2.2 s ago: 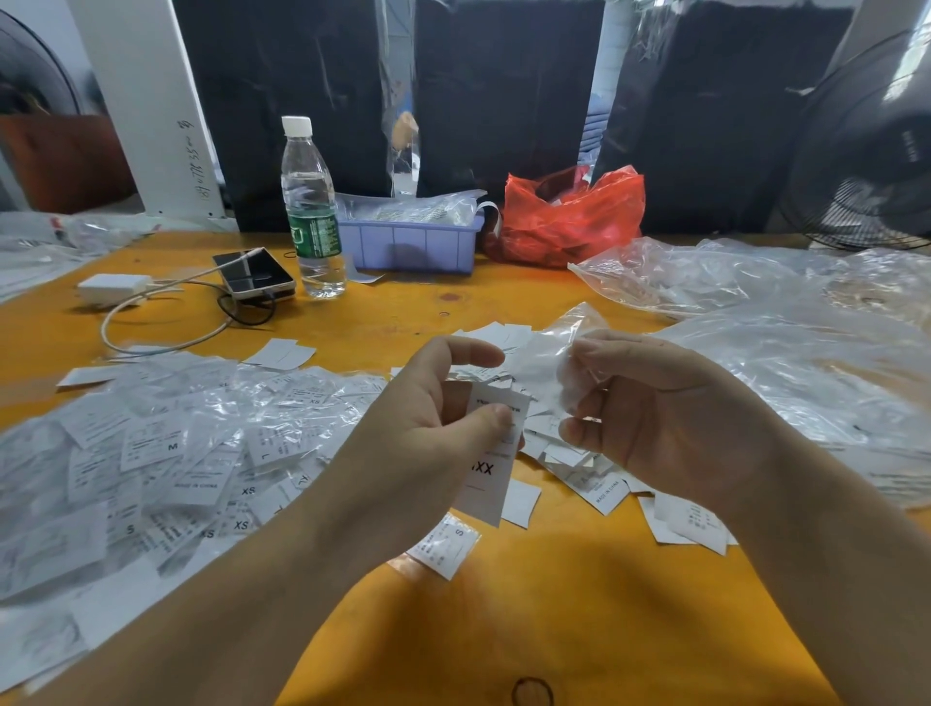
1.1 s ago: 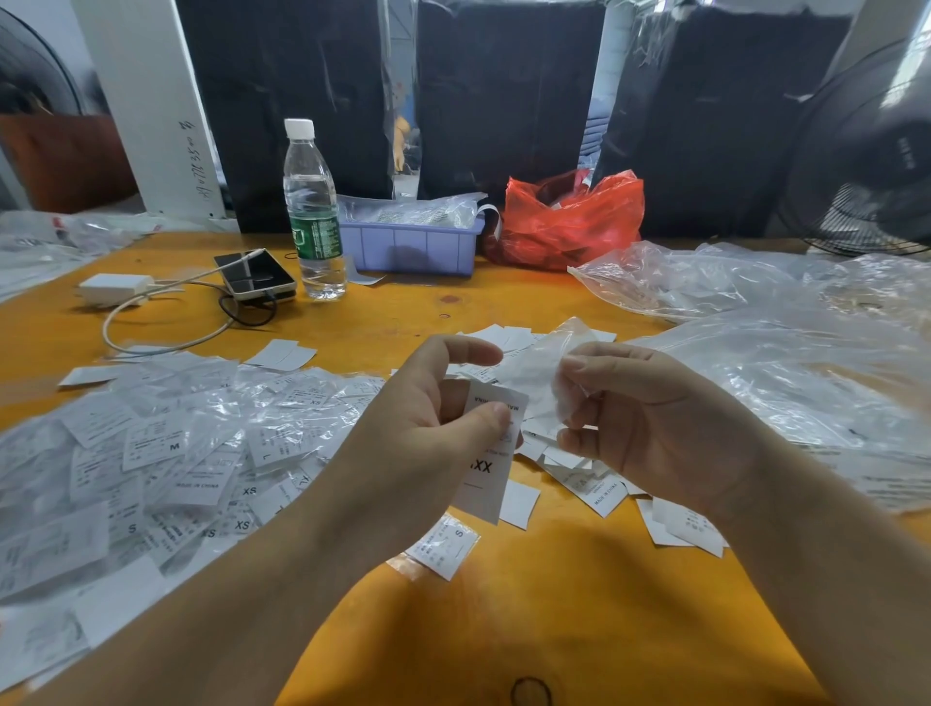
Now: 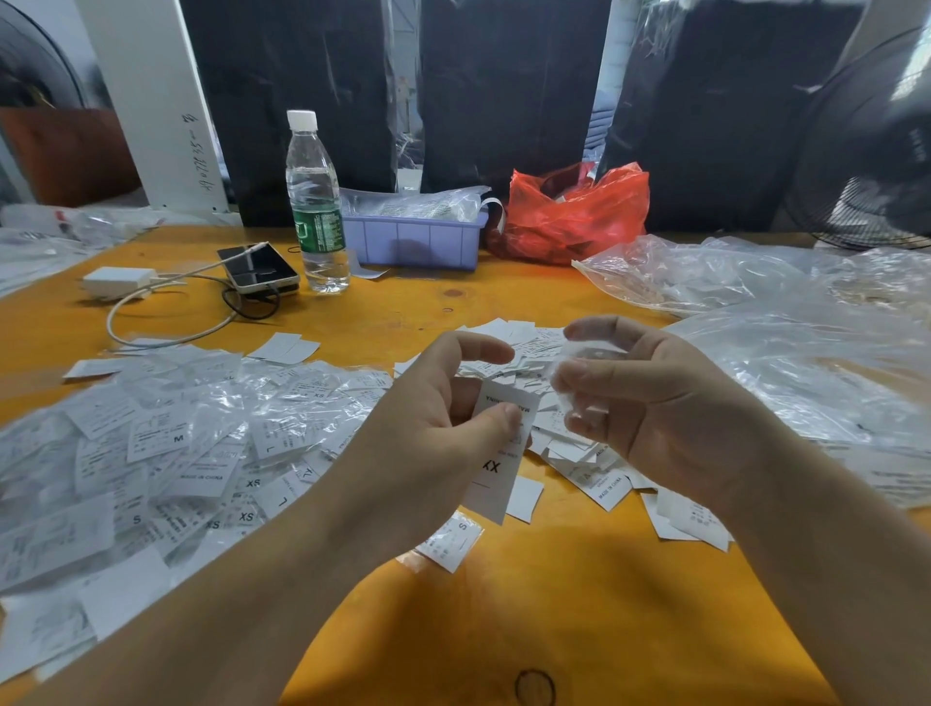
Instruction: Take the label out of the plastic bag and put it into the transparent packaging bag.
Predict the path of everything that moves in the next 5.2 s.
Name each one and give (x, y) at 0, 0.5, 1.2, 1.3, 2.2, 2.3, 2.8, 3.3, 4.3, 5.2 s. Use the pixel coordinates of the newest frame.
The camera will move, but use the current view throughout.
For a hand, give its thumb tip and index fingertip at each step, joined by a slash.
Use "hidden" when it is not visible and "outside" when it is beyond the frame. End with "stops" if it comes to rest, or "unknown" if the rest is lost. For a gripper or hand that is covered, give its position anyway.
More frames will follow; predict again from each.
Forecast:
small transparent packaging bag: (577, 381) (576, 396) (567, 397) (567, 396) (567, 401) (566, 400) (561, 401) (555, 407) (557, 402) (546, 426)
left hand: (522, 410)/(530, 355) (532, 415)/(540, 357) (526, 408)/(527, 357) (527, 407)/(526, 357) (524, 414)/(524, 363) (521, 412)/(523, 364) (520, 417)/(526, 364) (525, 417)/(532, 370) (529, 420)/(533, 442) (531, 409)/(518, 399)
right hand: (563, 384)/(548, 334) (547, 398)/(540, 354) (548, 408)/(533, 357) (544, 407)/(534, 359) (542, 406)/(532, 353) (540, 408)/(532, 354) (536, 411)/(529, 355) (528, 424)/(517, 368) (532, 412)/(522, 364) (532, 430)/(520, 375)

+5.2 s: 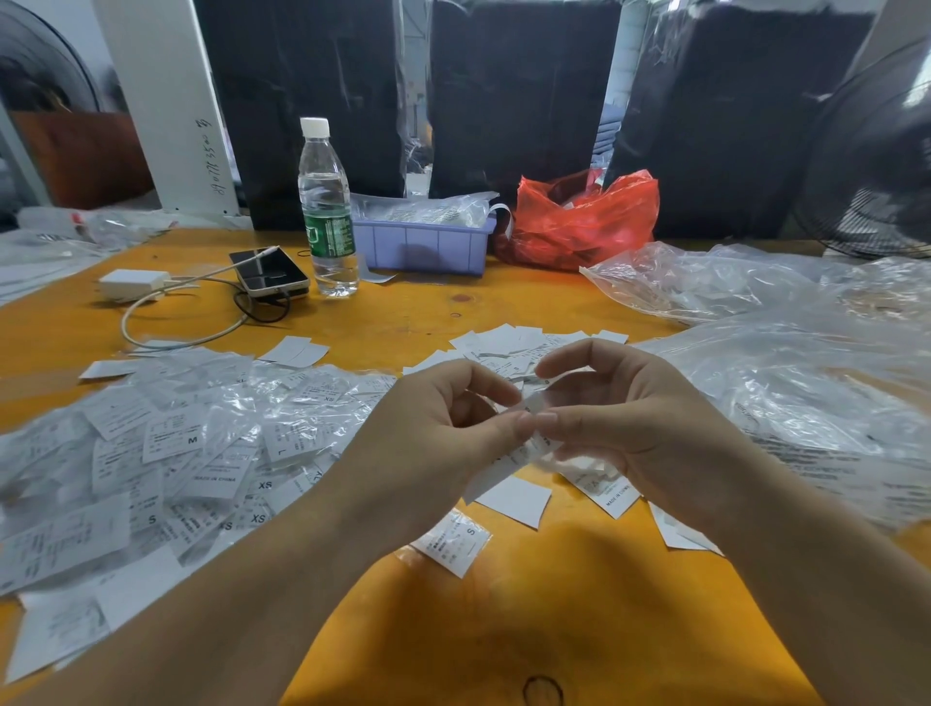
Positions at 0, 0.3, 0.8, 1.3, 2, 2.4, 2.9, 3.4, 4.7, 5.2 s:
white XXL size label: (506, 456) (502, 453) (499, 424) (504, 454) (526, 439) (533, 444) (549, 447) (563, 451) hidden hidden
small transparent packaging bag: (556, 434) (556, 444) (554, 438) (549, 468) (562, 456) (559, 456) (561, 450) (565, 452) hidden hidden
large clear plastic bag with printed warning: (810, 412) (810, 412) (810, 412) (810, 412) (810, 412) (810, 412) (810, 412) (810, 412) (819, 404) (840, 410)
left hand: (542, 417)/(528, 406) (545, 423)/(540, 414) (502, 397)/(505, 419) (516, 434)/(520, 436) (492, 399)/(492, 421) (508, 416)/(500, 422) (506, 415)/(506, 423) (518, 427)/(526, 426) (555, 473)/(557, 438) (599, 498)/(598, 425)
right hand: (542, 437)/(530, 382) (541, 453)/(525, 401) (538, 443)/(537, 393) (522, 465)/(513, 415) (532, 447)/(528, 398) (535, 448)/(525, 395) (535, 441)/(526, 390) (536, 436)/(526, 384) (717, 382)/(687, 380) (681, 444)/(692, 424)

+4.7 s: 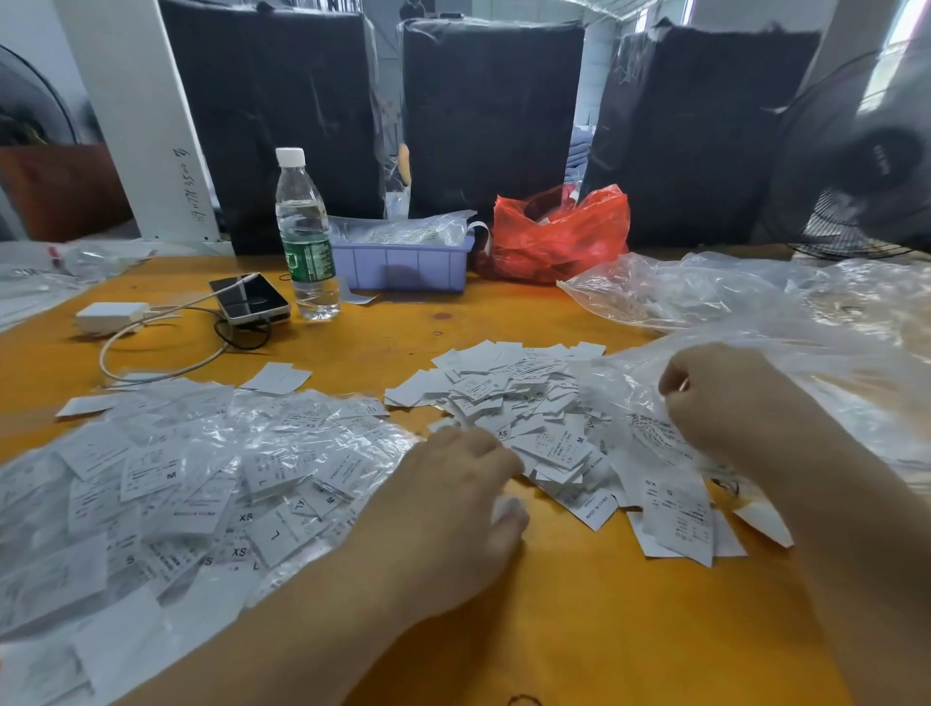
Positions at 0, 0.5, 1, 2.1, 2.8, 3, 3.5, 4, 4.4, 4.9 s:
white L size label: hidden hidden hidden (564, 456) (536, 463) (528, 465) (508, 470) (515, 476) (520, 477) (539, 455)
small transparent packaging bag: hidden hidden hidden hidden (594, 431) (585, 431) (624, 527) stops
large clear plastic bag with printed warning: (778, 410) (797, 415) (819, 416) (832, 419) (811, 412) (811, 412) (813, 409) (791, 420) (787, 419) (806, 421)
left hand: (533, 489)/(535, 454) (576, 512)/(574, 439) (623, 513)/(606, 446) (572, 481)/(578, 433) (533, 451)/(529, 471) (521, 465)/(538, 456) (542, 462)/(542, 473) (546, 471)/(545, 482) (551, 473)/(550, 486) (542, 426)/(546, 422)
right hand: (687, 391)/(659, 390) (657, 452)/(667, 432) (675, 432)/(661, 426) (666, 383)/(634, 345) (589, 384)/(579, 341) (582, 394)/(573, 355) (661, 328)/(666, 299) (688, 355)/(650, 343) (732, 382)/(695, 371) (699, 331)/(660, 315)

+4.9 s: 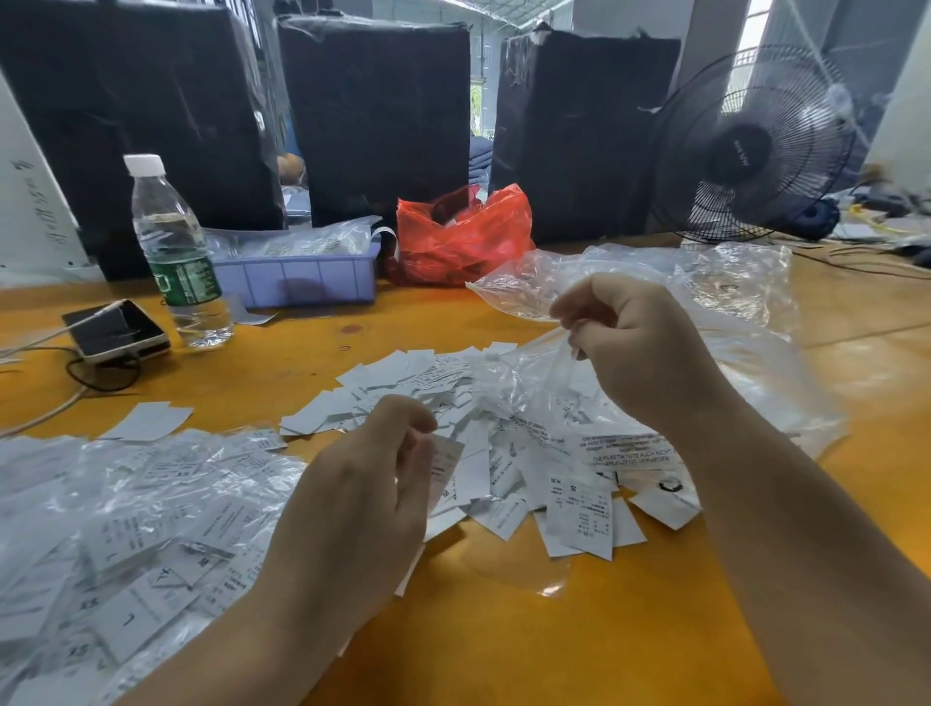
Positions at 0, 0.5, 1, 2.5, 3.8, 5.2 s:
white L size label: (435, 473) (446, 493) (390, 484) (402, 468) (387, 489) (395, 468)
small transparent packaging bag: (553, 371) (435, 406) (422, 410) (447, 368) (441, 397) (430, 392)
left hand: (437, 441)/(439, 437) (396, 383)/(469, 428) (419, 425)/(415, 450) (420, 436)/(409, 400) (388, 439)/(412, 435) (414, 417)/(416, 425)
right hand: (587, 324)/(549, 312) (471, 394)/(454, 368) (445, 355)/(437, 375) (443, 375)/(461, 386) (439, 392)/(444, 382) (436, 424)/(426, 373)

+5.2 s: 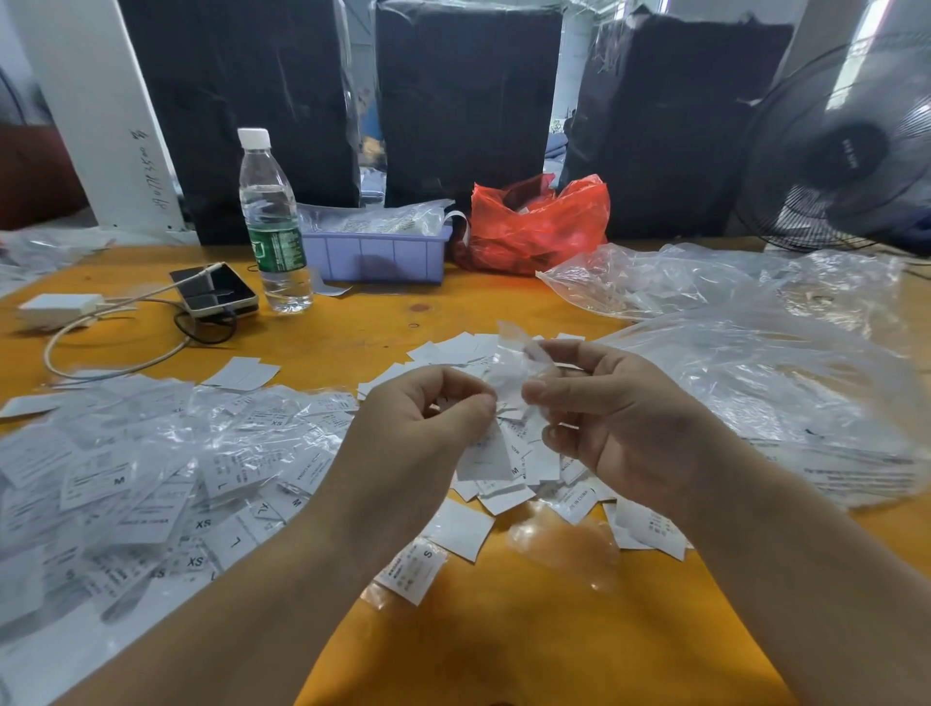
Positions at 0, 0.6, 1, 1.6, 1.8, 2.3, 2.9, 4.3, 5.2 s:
white L size label: (482, 440) (492, 441) (501, 447) (485, 442) (473, 468) (467, 446) (464, 441) (466, 458) (468, 437)
small transparent packaging bag: (519, 371) (522, 364) (525, 360) (515, 370) (516, 364) (496, 388) (499, 401) (508, 409) (501, 422)
left hand: (502, 393)/(505, 401) (516, 421)/(496, 366) (526, 425)/(506, 362) (499, 408)/(504, 379) (478, 421)/(507, 438) (490, 381)/(493, 397) (484, 394)/(491, 411) (526, 431)/(492, 427) (492, 397)/(494, 408)
right hand: (525, 402)/(512, 354) (530, 377)/(515, 358) (537, 366)/(524, 352) (528, 362)/(526, 352) (524, 381)/(523, 340) (490, 403)/(484, 409) (512, 395)/(500, 395) (510, 392)/(535, 389) (498, 393)/(503, 419)

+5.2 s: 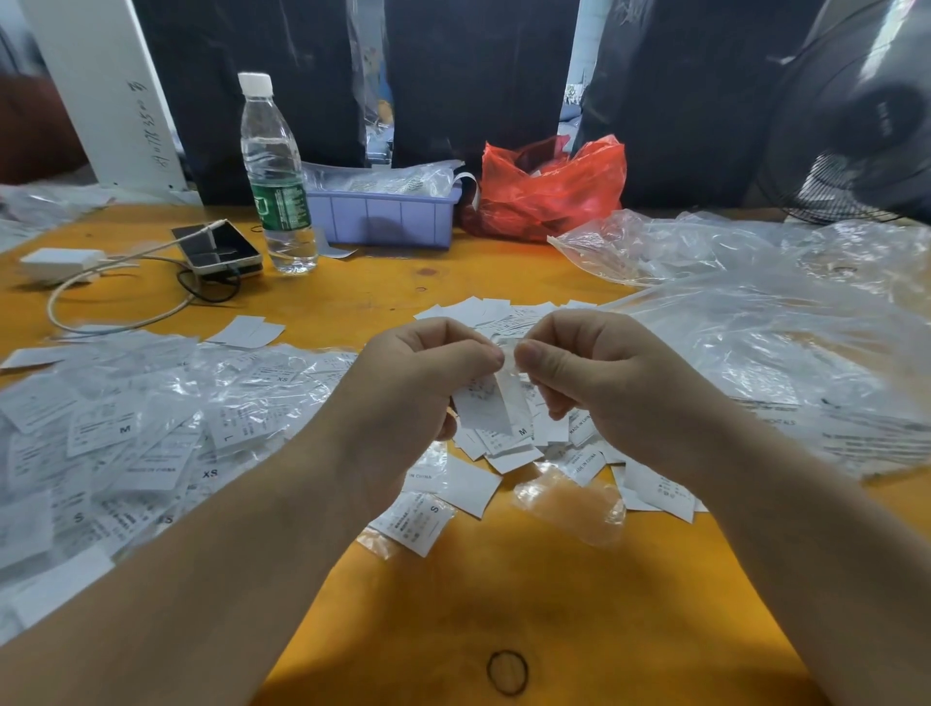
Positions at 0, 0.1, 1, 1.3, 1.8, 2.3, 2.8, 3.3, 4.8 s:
white L size label: (479, 393) (469, 383) (435, 369) (476, 390) (494, 411) (487, 408) (448, 364) (478, 398) (480, 446)
small transparent packaging bag: (512, 378) (504, 370) (501, 360) (515, 393) (514, 389) (520, 389) (554, 392) (576, 422) (564, 435)
left hand: (503, 353)/(507, 363) (491, 343)/(497, 354) (447, 294)/(446, 330) (546, 386)/(524, 391) (532, 355)/(509, 369) (510, 361)/(497, 371) (452, 348)/(456, 297) (517, 371)/(530, 376) (527, 437)/(544, 353)
right hand: (510, 349)/(515, 376) (520, 346)/(512, 359) (529, 389)/(517, 341) (506, 424)/(490, 379) (491, 395)/(485, 388) (506, 362)/(500, 374) (537, 363)/(544, 374) (544, 392)/(549, 408) (525, 400)/(532, 431)

